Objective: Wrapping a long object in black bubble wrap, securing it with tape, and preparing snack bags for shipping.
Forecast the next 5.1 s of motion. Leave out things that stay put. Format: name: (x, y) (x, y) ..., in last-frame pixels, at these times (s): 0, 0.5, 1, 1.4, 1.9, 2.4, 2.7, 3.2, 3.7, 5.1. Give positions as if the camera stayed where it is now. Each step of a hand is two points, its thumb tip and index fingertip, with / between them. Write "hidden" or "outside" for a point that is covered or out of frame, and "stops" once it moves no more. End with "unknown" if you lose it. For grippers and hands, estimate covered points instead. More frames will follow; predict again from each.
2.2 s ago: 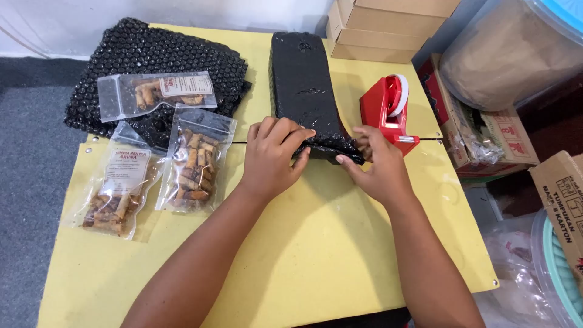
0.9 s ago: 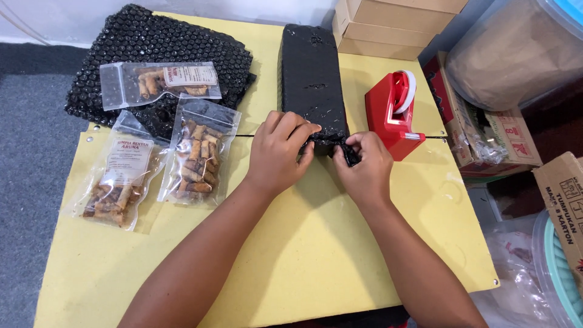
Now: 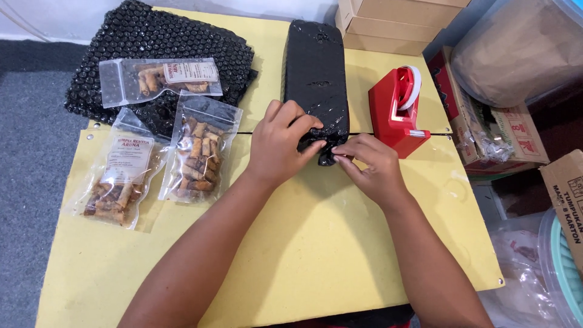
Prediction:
left hand: (320, 141)/(317, 126) (320, 135)/(319, 127) (310, 145)/(313, 130) (312, 142)/(314, 129) (301, 150)/(301, 117) (292, 151)/(272, 145) (303, 155)/(289, 151) (304, 164)/(299, 148) (310, 151)/(293, 146) (321, 146)/(329, 108)
right hand: (333, 154)/(331, 151) (330, 148)/(329, 145) (324, 151)/(326, 145) (319, 147)/(359, 100) (313, 151)/(349, 101) (313, 147)/(343, 105) (315, 144)/(346, 106) (317, 141)/(352, 104) (314, 159)/(354, 104) (387, 122)/(388, 107)

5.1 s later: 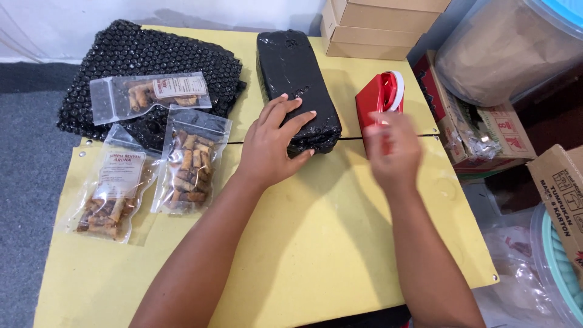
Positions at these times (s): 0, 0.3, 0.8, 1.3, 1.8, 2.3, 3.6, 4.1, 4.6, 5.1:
long black wrapped package: (297, 91) (297, 91) (299, 91) (299, 91) (298, 91) (299, 91) (298, 107) (300, 112) stops
strip of clear tape: hidden hidden (397, 121) (401, 137) (403, 149) (405, 157) (319, 102) (318, 121) (313, 125) (323, 128)
left hand: (309, 152)/(314, 115) (309, 150)/(313, 116) (308, 150)/(312, 118) (309, 150)/(313, 118) (308, 150)/(312, 119) (310, 151)/(313, 119) (325, 180)/(317, 135) (303, 120)/(309, 117) (305, 119)/(306, 118) (317, 127)/(316, 130)
right hand: (370, 127)/(371, 112) (416, 120)/(405, 126) (403, 118)/(394, 116) (407, 143)/(402, 143) (409, 162)/(405, 163) (406, 177)/(402, 180) (319, 129)/(313, 126) (318, 145)/(308, 135) (318, 146)/(307, 141) (351, 120)/(344, 96)

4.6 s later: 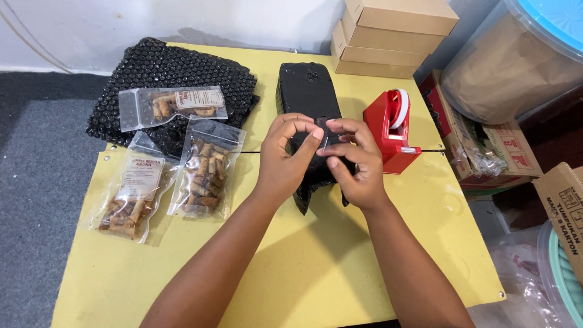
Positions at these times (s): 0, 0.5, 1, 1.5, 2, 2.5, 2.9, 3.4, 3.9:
strip of clear tape: (324, 137) (334, 139) (336, 138) (335, 139) (336, 140) (335, 140) (334, 139) (332, 140) (331, 134)
left hand: (317, 131)/(318, 130) (328, 139)/(327, 142) (330, 141)/(334, 138) (322, 130)/(341, 130) (323, 134)/(339, 129) (324, 135)/(338, 130) (325, 136)/(339, 131) (325, 137)/(338, 131) (324, 136)/(334, 134)
right hand: (329, 156)/(318, 151) (360, 133)/(354, 111) (367, 128)/(368, 128) (340, 144)/(342, 136) (340, 144)/(341, 138) (338, 145)/(339, 139) (336, 147)/(336, 142) (334, 146)/(335, 142) (331, 150)/(330, 146)

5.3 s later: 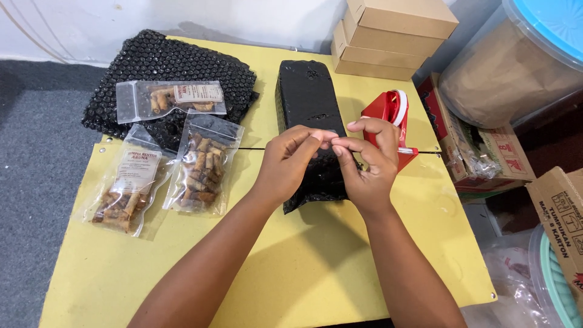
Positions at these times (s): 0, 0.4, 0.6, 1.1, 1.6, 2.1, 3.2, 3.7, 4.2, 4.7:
strip of clear tape: (331, 140) (334, 140) (333, 136) (320, 147) (322, 141) (322, 141) (333, 141) (334, 140) (337, 141) (344, 141)
left hand: (319, 135)/(331, 133) (331, 147)/(335, 132) (330, 145)/(335, 134) (316, 132)/(326, 138) (319, 136)/(325, 140) (319, 139)/(325, 141) (317, 141)/(321, 138) (329, 146)/(330, 142) (330, 146)/(329, 143) (325, 137)/(345, 147)
right hand: (335, 142)/(335, 140) (338, 142)/(336, 139) (338, 142)/(337, 138) (323, 156)/(322, 155) (325, 155)/(323, 153) (333, 151)/(330, 150) (337, 153)/(336, 147) (347, 145)/(337, 144) (342, 146)/(343, 137) (354, 139)/(355, 139)

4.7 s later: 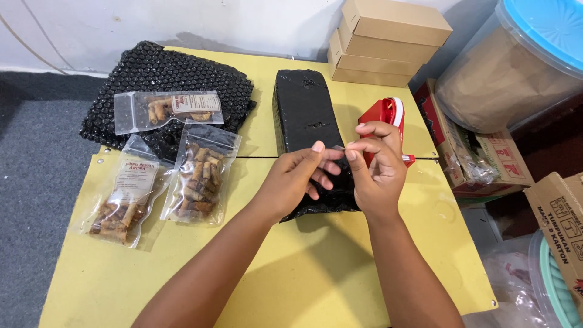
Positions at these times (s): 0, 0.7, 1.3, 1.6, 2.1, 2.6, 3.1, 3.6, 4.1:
strip of clear tape: (338, 149) (337, 149) (334, 150) (335, 148) (329, 142) (326, 147) (329, 137) (339, 137) (336, 170)
left hand: (320, 145)/(340, 154) (318, 143)/(333, 140) (326, 151)/(338, 141) (328, 153)/(336, 141) (326, 151)/(331, 139) (321, 154)/(327, 143) (323, 147)/(335, 136) (318, 143)/(329, 140) (307, 154)/(320, 138)
right hand: (348, 147)/(349, 147) (346, 152)/(346, 155) (341, 151)/(343, 151) (339, 150)/(342, 149) (333, 152)/(335, 147) (341, 147)/(349, 137) (329, 152)/(331, 144) (354, 146)/(352, 143) (355, 146)/(353, 141)

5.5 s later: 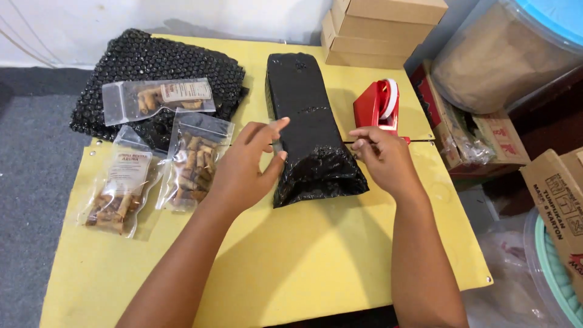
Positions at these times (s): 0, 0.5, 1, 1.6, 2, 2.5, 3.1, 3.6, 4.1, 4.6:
long black wrapped package: (306, 123) (302, 119) (303, 115) stops
strip of clear tape: (278, 133) (309, 119) (302, 126) (301, 133) (298, 132) (297, 127) (297, 129) hidden hidden hidden
left hand: (279, 157)/(288, 120) (309, 173)/(323, 119) (312, 169)/(314, 122) (305, 180)/(312, 132) (303, 173)/(309, 135) (311, 165)/(310, 128) (312, 164)/(310, 135) (311, 165)/(309, 137) stops
right hand: (360, 143)/(350, 134) (324, 203)/(325, 174) (326, 176)/(328, 169) (326, 167)/(334, 164) (328, 168)/(329, 148) (331, 179)/(342, 134) (343, 167)/(352, 162) (356, 176)/(347, 165) (332, 175)/(340, 166) (321, 172)/(333, 122)

